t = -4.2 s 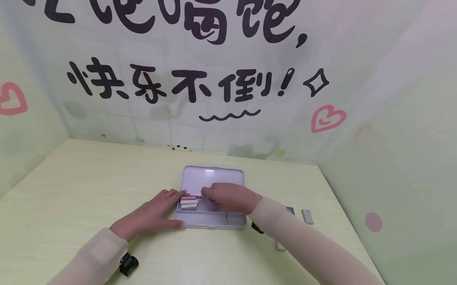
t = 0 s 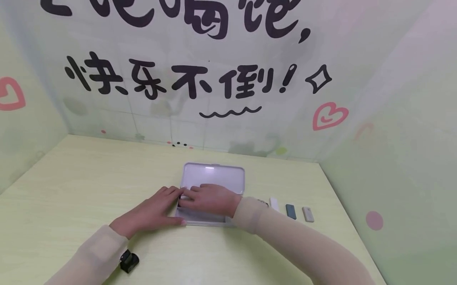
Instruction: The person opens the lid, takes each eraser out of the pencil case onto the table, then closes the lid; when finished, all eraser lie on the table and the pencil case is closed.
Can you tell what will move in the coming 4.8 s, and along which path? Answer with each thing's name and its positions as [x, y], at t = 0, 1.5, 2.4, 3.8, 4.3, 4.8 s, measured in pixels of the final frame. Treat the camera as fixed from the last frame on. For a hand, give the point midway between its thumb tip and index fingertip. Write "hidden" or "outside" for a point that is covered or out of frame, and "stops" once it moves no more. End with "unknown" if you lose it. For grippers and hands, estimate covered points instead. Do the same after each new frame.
white eraser with small mark: hidden [259, 225] [287, 269] stops
white eraser: [189, 200] [189, 200] [189, 200] [189, 200] [186, 200] [203, 198]
right hand: [189, 203] [260, 232] [291, 273] [220, 202] [193, 201] [189, 200]

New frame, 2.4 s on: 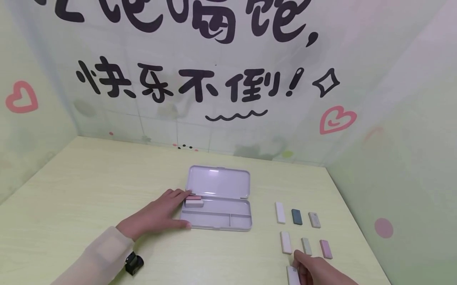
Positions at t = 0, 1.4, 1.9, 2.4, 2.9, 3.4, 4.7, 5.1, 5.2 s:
white eraser: [194, 203] [194, 203] [192, 202] [208, 201] [225, 200] [243, 199] [318, 275] stops
right hand: [297, 279] [225, 205] [199, 204] [195, 203] [198, 201] [244, 205] [322, 284] stops

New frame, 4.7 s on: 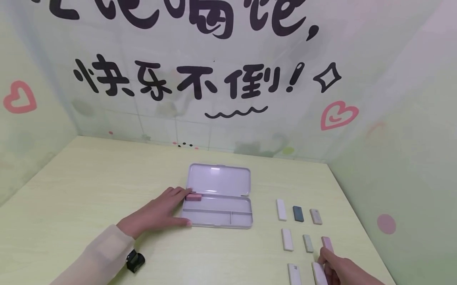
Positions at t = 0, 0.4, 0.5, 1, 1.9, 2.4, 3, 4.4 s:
salmon-pink eraser: [194, 197] [194, 197] [194, 197] [194, 197] [194, 197] [194, 197] hidden [239, 204]
right hand: [324, 282] [322, 283] [321, 283] [322, 280] [242, 196] [202, 197] [193, 201] [240, 209]

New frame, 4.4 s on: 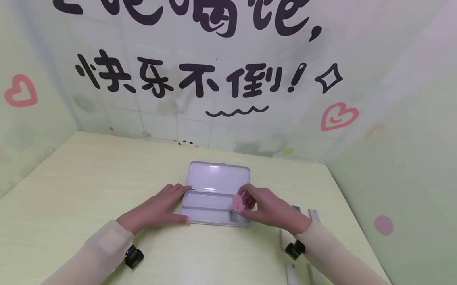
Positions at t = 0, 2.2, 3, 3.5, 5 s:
salmon-pink eraser: [239, 203] [332, 276] stops
lilac pencil case lid: [218, 177] [218, 177] [218, 177] [218, 179] [215, 203]
right hand: [240, 208] [332, 261] [261, 173] [246, 171] [240, 217]

